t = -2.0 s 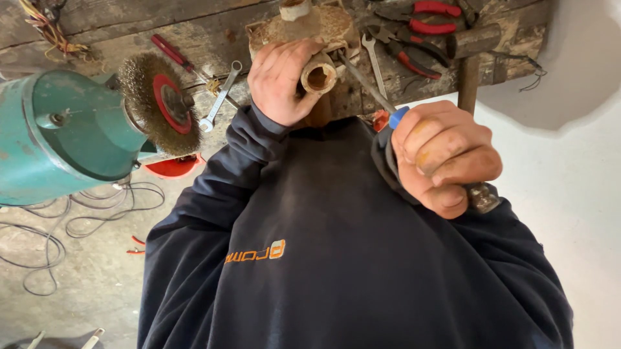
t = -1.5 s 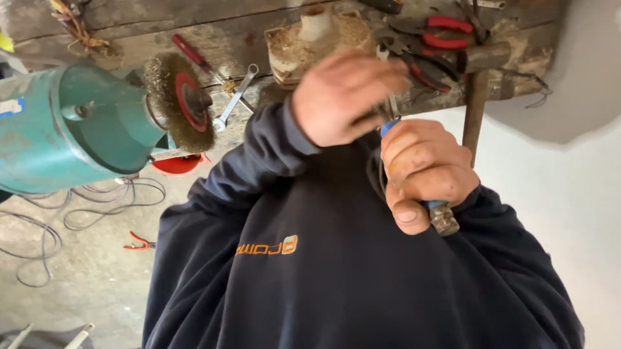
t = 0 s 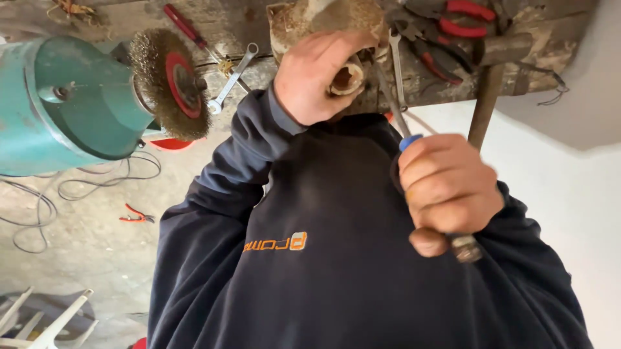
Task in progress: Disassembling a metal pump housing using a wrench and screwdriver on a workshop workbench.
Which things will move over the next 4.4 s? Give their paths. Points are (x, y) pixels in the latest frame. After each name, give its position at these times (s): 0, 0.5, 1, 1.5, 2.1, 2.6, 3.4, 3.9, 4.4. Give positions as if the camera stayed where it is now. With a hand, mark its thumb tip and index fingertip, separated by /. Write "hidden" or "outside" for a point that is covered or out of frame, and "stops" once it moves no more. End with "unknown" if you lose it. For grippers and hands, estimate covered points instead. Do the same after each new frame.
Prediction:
blue-handled screwdriver: (413, 150) (441, 146) (437, 174) (308, 161) (258, 124) (267, 143) (428, 224) (416, 197) (429, 177)
wooden-handled hammer: (495, 73) (495, 73) (495, 73) (495, 73) (495, 73) (490, 87) (483, 126) (505, 233) (528, 292)
left hand: (360, 82)/(369, 42) (358, 88)/(370, 49) (373, 112)/(389, 69) (304, 165)/(310, 148) (264, 141)/(264, 138) (280, 152)/(269, 142) (434, 237)/(453, 230) (444, 203)/(454, 203) (421, 182)/(440, 174)
right hand: (395, 235)/(415, 216) (481, 231)/(467, 198) (470, 268)/(459, 224) (424, 137)/(442, 122) (386, 129)/(390, 119) (477, 94)/(505, 88) (461, 147)/(482, 137) (488, 219)/(508, 207) (483, 282)/(488, 253)

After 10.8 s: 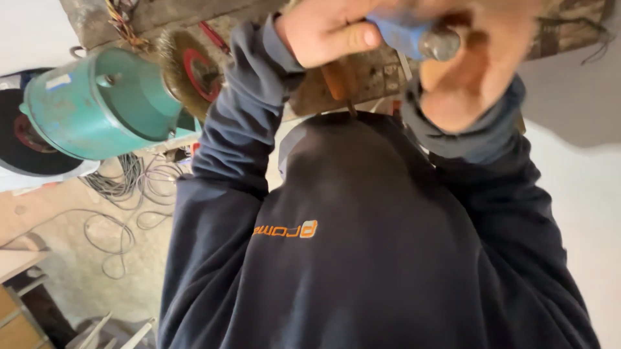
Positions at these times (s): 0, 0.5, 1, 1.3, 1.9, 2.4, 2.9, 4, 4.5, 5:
blue-handled screwdriver: (396, 32) outside (392, 6) (405, 7) outside outside outside outside (281, 23) outside
left hand: (369, 39)/(397, 18) (359, 15)/outside (345, 20)/outside (364, 21)/outside (441, 57)/(475, 27) outside outside outside outside outside
right hand: (426, 75)/(424, 22) (383, 39)/(403, 35) (389, 15)/(437, 28) (392, 48)/(428, 44) (480, 104)/(477, 77) (451, 35)/(470, 2) outside outside (469, 52)/(471, 51) (461, 22)/(467, 11)

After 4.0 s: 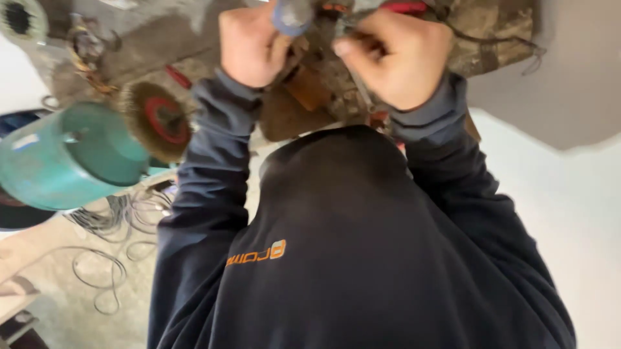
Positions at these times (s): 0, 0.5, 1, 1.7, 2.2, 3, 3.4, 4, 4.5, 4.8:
blue-handled screwdriver: (290, 19) (231, 83) (254, 64) (290, 16) (296, 1) (303, 23) (315, 31) (312, 17) stops
dark open-end wrench: outside outside outside outside outside outside outside outside (400, 35) (480, 10)
left hand: (298, 24)/(291, 20) (274, 40)/(283, 40) (294, 13)/(291, 27) (293, 26)/(293, 16) (297, 21)/(292, 12) (329, 48)/(318, 7) (324, 56)/(320, 36) (318, 41)/(324, 20) (320, 39)/(327, 24) (328, 33)/(322, 23)
right hand: (337, 51)/(356, 39) (418, 87)/(421, 86) (405, 65)/(410, 53) (431, 6)/outside (397, 20)/(405, 6) (290, 18)/outside outside outside (400, 53)/(403, 12) (452, 22)/(458, 0)

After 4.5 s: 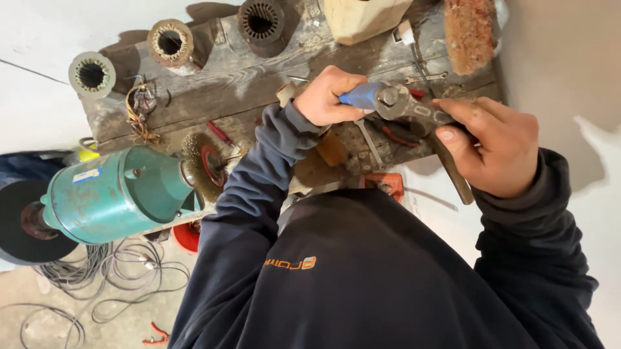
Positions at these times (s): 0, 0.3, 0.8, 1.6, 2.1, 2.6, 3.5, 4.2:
blue-handled screwdriver: (361, 97) (359, 95) (355, 93) (356, 92) (358, 96) (351, 99) (336, 121) (370, 81)
silver combination wrench: (370, 142) (370, 142) (370, 142) (399, 151) (406, 132) (414, 126) (418, 84) (419, 85)
dark open-end wrench: (432, 114) (476, 102) (438, 85) (400, 69) (400, 69) (400, 69) (400, 69) hidden
left hand: (366, 113)/(370, 103) (370, 109)/(364, 102) (364, 111)/(363, 98) (363, 110)/(363, 100) (361, 113)/(362, 103) (357, 114)/(357, 106) (360, 119)/(350, 106) (377, 95)/(369, 73)
right hand: (437, 126)/(440, 102) (459, 108)/(461, 95) (412, 87)/(422, 86) (415, 172)/(403, 160) (443, 143)/(428, 138) (450, 138)/(435, 132) (440, 96)/(448, 97) (433, 86)/(442, 77)

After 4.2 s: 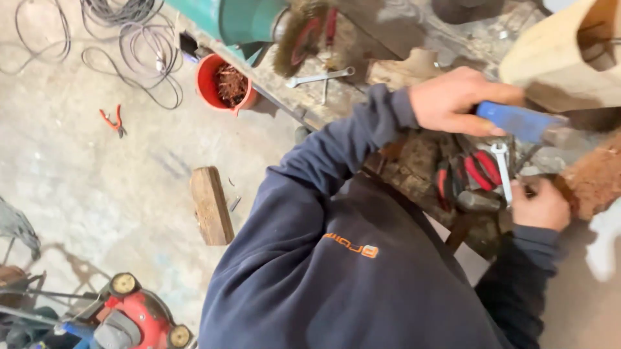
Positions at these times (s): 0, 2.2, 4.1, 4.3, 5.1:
right hand: (512, 185)/(526, 186) (301, 186)/(300, 186) unknown

